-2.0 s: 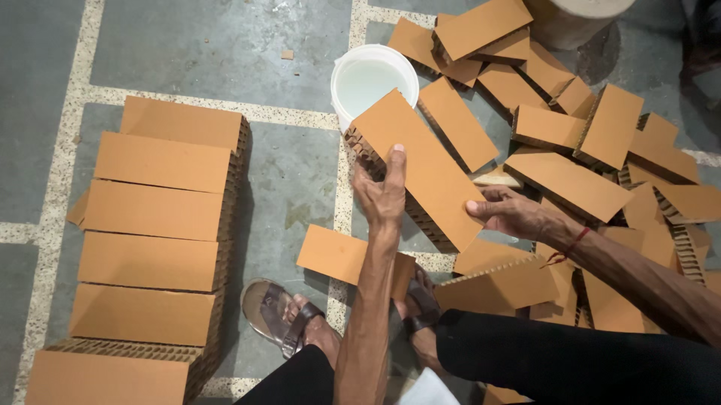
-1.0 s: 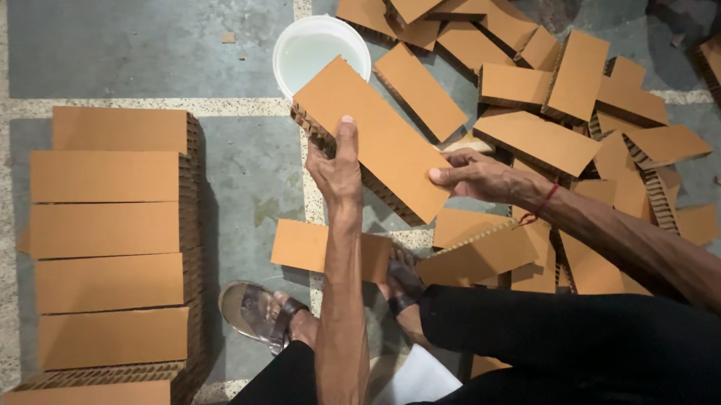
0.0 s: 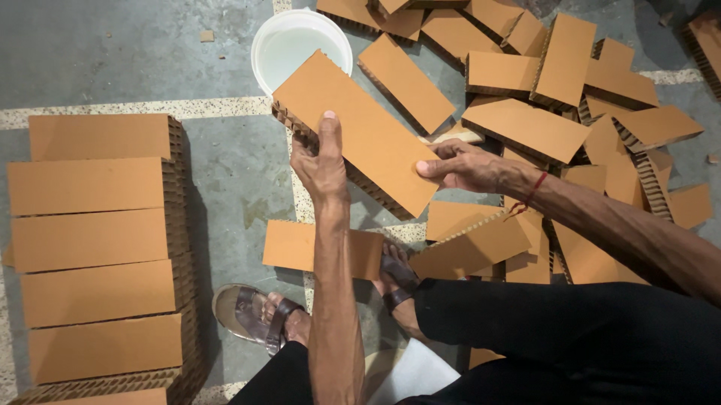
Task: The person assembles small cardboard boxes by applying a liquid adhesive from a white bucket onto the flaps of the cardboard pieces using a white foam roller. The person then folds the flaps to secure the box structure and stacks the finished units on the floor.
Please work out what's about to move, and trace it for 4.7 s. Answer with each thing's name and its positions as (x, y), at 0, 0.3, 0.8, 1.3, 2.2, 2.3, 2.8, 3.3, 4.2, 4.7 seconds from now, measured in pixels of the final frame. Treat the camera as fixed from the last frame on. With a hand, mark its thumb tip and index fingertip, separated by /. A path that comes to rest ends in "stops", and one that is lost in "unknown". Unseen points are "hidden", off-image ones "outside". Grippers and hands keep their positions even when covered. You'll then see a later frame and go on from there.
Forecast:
thick brown honeycomb cardboard block: (356, 134) (355, 136) (356, 136) (355, 136) (354, 135) (351, 136) (346, 138) (346, 138) (326, 130) (133, 108)
left hand: (328, 115)/(314, 108) (328, 115)/(317, 109) (333, 115)/(321, 106) (335, 115)/(325, 109) (335, 116)/(322, 110) (329, 117)/(316, 105) (324, 118)/(313, 107) (325, 119)/(314, 109) (330, 119)/(316, 107) (166, 110)/(147, 106)
right hand: (424, 166)/(403, 163) (423, 168)/(404, 165) (424, 169)/(406, 167) (426, 168)/(409, 167) (427, 167)/(407, 165) (423, 168)/(404, 166) (421, 168)/(401, 163) (420, 170)/(402, 168) (420, 162)/(415, 151) (279, 114)/(277, 104)

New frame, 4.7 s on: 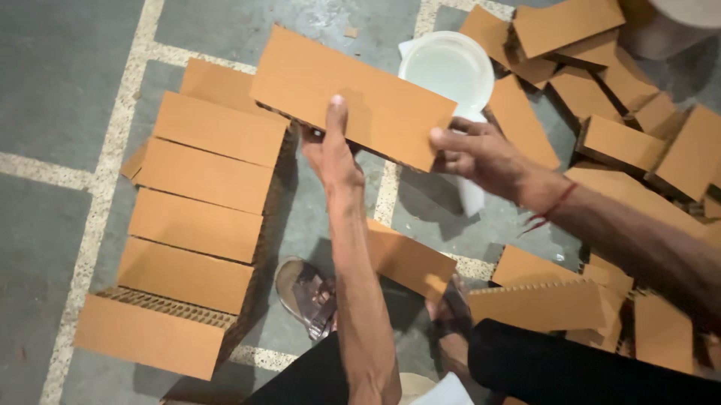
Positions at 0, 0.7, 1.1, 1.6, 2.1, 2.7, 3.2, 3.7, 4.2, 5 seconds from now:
thick brown honeycomb cardboard block: (354, 99) (238, 72) (232, 84) (233, 87) (231, 99) stops
thick brown honeycomb cardboard block: (406, 260) (406, 260) (406, 260) (406, 260) (406, 260) (406, 260) (394, 229) (371, 219) (344, 213) (116, 290)
left hand: (338, 101)/(316, 91) (285, 158)/(293, 157) (298, 162)/(306, 163) (305, 164)/(313, 166) (312, 162)/(320, 162) (330, 157)/(334, 156) (324, 205)/(306, 180) (337, 194)/(299, 150) (297, 188)/(285, 158) (346, 211)/(368, 194)
right hand: (437, 133)/(425, 121) (294, 96)/(293, 103) (282, 102)/(288, 106) (284, 113)/(300, 119) (399, 193)/(404, 187) (426, 297)/(424, 232) (428, 282)/(410, 213) (421, 274)/(398, 184) (430, 234)/(413, 165) (236, 268)/(241, 240)

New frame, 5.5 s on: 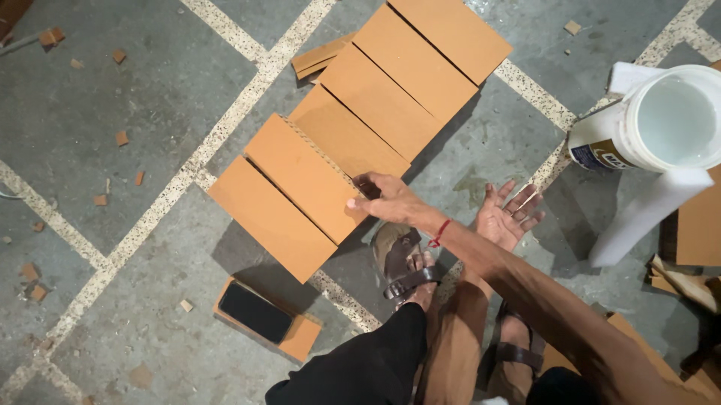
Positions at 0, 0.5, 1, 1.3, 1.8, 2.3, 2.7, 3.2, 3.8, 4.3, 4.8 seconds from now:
thick brown honeycomb cardboard block: (306, 178) (439, 150) stops
brown honeycomb cardboard piece: (701, 216) (701, 216) (701, 216) (703, 211) (677, 262) (553, 195) (533, 207) (532, 215) (543, 219) (539, 225) (548, 234)
brown honeycomb cardboard piece: (624, 391) (624, 391) (624, 391) (624, 391) (624, 391) (703, 370) outside stops
long white foam strip: (647, 214) (647, 214) (647, 214) (647, 214) (647, 214) (647, 214) (647, 214) (708, 256) outside outside outside
left hand: (487, 186)/(513, 184) (481, 188)/(508, 184) (485, 185)/(515, 187) (487, 191)/(518, 193) outside/(715, 261) (522, 190)/(578, 156) (502, 182)/(552, 171) (502, 177)/(549, 181) (514, 178)/(562, 186) (505, 184)/(557, 194) (510, 190)/(570, 204)
right hand: (349, 203)/(355, 181) (377, 203)/(386, 187) outside (665, 248)/outside (659, 383)/outside (636, 376)/(672, 322) (648, 270)/(660, 253) (684, 266)/(701, 228) outside outside outside

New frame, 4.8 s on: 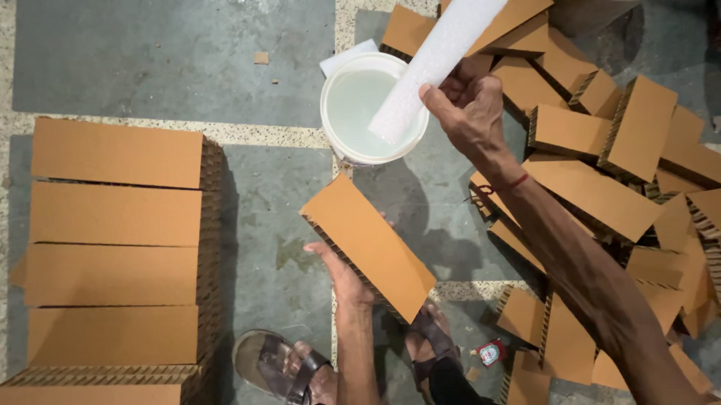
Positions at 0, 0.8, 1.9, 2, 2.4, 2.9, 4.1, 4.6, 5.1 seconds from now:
brown honeycomb cardboard piece: (368, 247) (369, 251) (381, 250) (385, 252) (388, 258) (390, 259) (381, 263) (365, 258) (360, 257)
long white foam strip: (442, 54) (428, 69) (513, 204) (520, 203) (515, 173) (503, 230) (492, 158) (483, 271) (474, 212)
left hand: (302, 248)/(364, 211) (306, 247)/(371, 219) (332, 258)/(375, 227) (337, 262)/(378, 230) (345, 261)/(381, 233) (339, 260)/(388, 236) (319, 252)/(368, 232) (308, 252)/(355, 230) (299, 251)/(348, 226)
right hand: (426, 91)/(426, 81) (417, 107)/(420, 84) (429, 233)/(445, 212) (433, 228)/(449, 206) (442, 212)/(451, 194) (436, 274)/(441, 234) (421, 207)/(416, 181) (451, 317)/(436, 289) (425, 243)/(414, 226)

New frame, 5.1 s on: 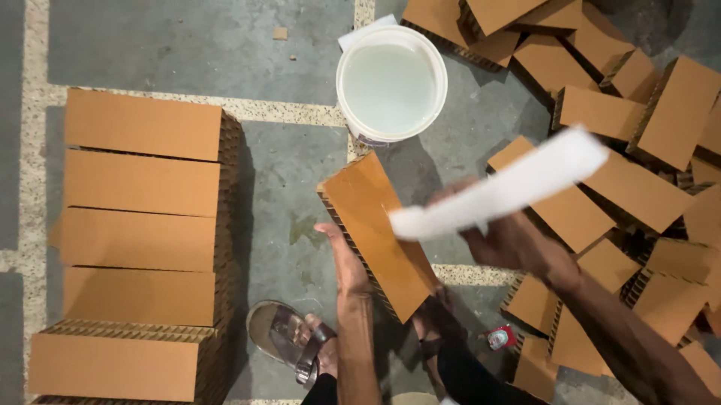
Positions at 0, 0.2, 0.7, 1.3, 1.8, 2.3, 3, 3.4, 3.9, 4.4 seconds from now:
brown honeycomb cardboard piece: (377, 236) (364, 223) (352, 216) (346, 210) (330, 208) (348, 201) (361, 189) (361, 189) (393, 213) (370, 209)
long white foam strip: (498, 191) (512, 205) (522, 198) (534, 231) (469, 22) outside (501, 47) (496, 165) (529, 144) (580, 227)
left hand: (317, 227)/(366, 206) (304, 225)/(350, 192) (342, 244)/(330, 200) (292, 251)/(314, 191) (269, 247)/(287, 188) (280, 221)/(326, 171) (294, 198)/(343, 153) (292, 197)/(347, 154) (332, 205)/(385, 168) (310, 201)/(357, 164)
right hand: (444, 223)/(433, 205) (475, 266)/(459, 233) (443, 237)/(440, 218) (458, 263)/(457, 245) (419, 78)/(426, 60) (441, 33)/outside (466, 82)/(443, 84) (435, 233)/(439, 206) (452, 203)/(456, 182) (487, 294)/(486, 255)

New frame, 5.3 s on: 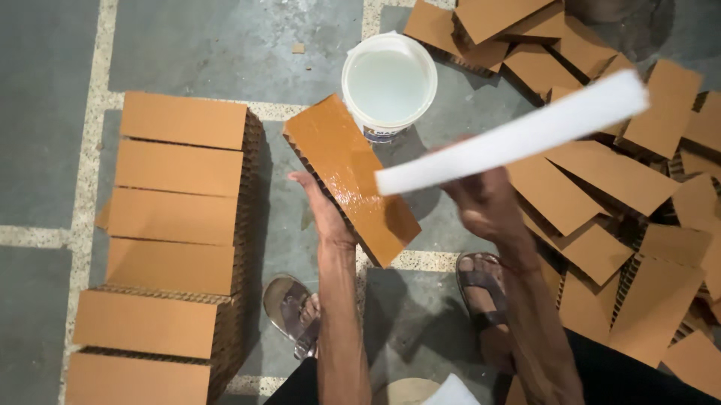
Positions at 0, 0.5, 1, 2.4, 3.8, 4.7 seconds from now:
brown honeycomb cardboard piece: (351, 181) (334, 182) (340, 188) (362, 198) (320, 172) (328, 179)
long white foam strip: (513, 137) (498, 176) (495, 161) (499, 170) (498, 186) (540, 216)
left hand: (288, 179)/(340, 154) (272, 196)/(317, 155) (284, 209)/(322, 169) (312, 209)/(356, 180) (272, 213)/(285, 165) (282, 213)/(300, 169)
right hand: (434, 181)/(435, 158) (475, 248)/(450, 206) (445, 212)/(440, 197) (455, 215)/(460, 196) (436, 233)/(432, 217) (460, 201)/(478, 182)

